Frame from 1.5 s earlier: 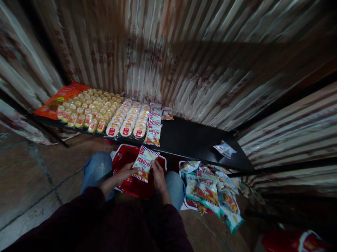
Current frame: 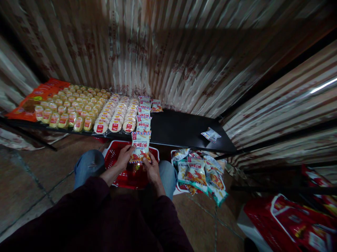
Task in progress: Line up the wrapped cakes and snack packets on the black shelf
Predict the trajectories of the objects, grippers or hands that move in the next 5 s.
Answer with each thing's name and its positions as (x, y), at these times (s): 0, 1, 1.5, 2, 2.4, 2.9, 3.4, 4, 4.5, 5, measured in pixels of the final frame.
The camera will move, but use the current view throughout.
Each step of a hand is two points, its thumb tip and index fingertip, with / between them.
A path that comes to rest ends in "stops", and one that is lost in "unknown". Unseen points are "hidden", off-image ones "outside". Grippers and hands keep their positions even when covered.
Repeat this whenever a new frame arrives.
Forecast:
white snack packet with striped edges: (140, 147) (151, 145) (156, 145) (145, 150) (144, 148) (144, 148) (149, 150) (156, 151) (157, 144) (164, 132)
left hand: (136, 146)/(136, 147) (140, 147)/(139, 145) (149, 153)/(148, 149) (148, 152)/(148, 148) (145, 153)/(147, 151) (144, 153)/(146, 152) (145, 150)/(149, 148) (150, 158)/(148, 149) (153, 151)/(151, 145) (160, 136)/(156, 132)
right hand: (144, 158)/(146, 152) (154, 155)/(155, 150) (157, 157)/(161, 152) (143, 167)/(146, 155) (147, 164)/(149, 154) (148, 163)/(150, 153) (145, 162)/(154, 152) (161, 160)/(163, 153) (161, 153)/(162, 147) (170, 137)/(167, 135)

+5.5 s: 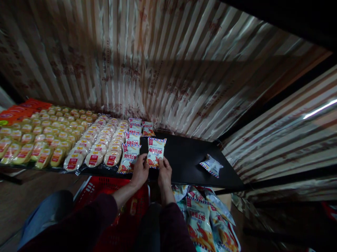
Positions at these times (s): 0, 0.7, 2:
white snack packet with striped edges: (155, 152) (152, 136) (149, 134)
left hand: (147, 164)/(148, 156) (153, 150)/(153, 143) (152, 147)/(149, 141)
right hand: (160, 158)/(160, 154) (156, 142)/(157, 140) (153, 137)/(156, 135)

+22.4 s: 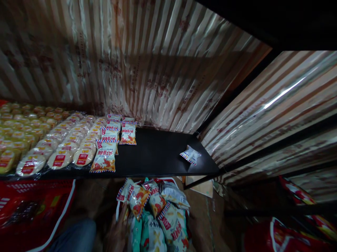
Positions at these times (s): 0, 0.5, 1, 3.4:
basket full of snack bags: (154, 217) (154, 212) (155, 215) (163, 211)
left hand: (122, 222)/(124, 205) (125, 222)/(126, 205) (122, 221)/(124, 206) (135, 222)/(134, 204)

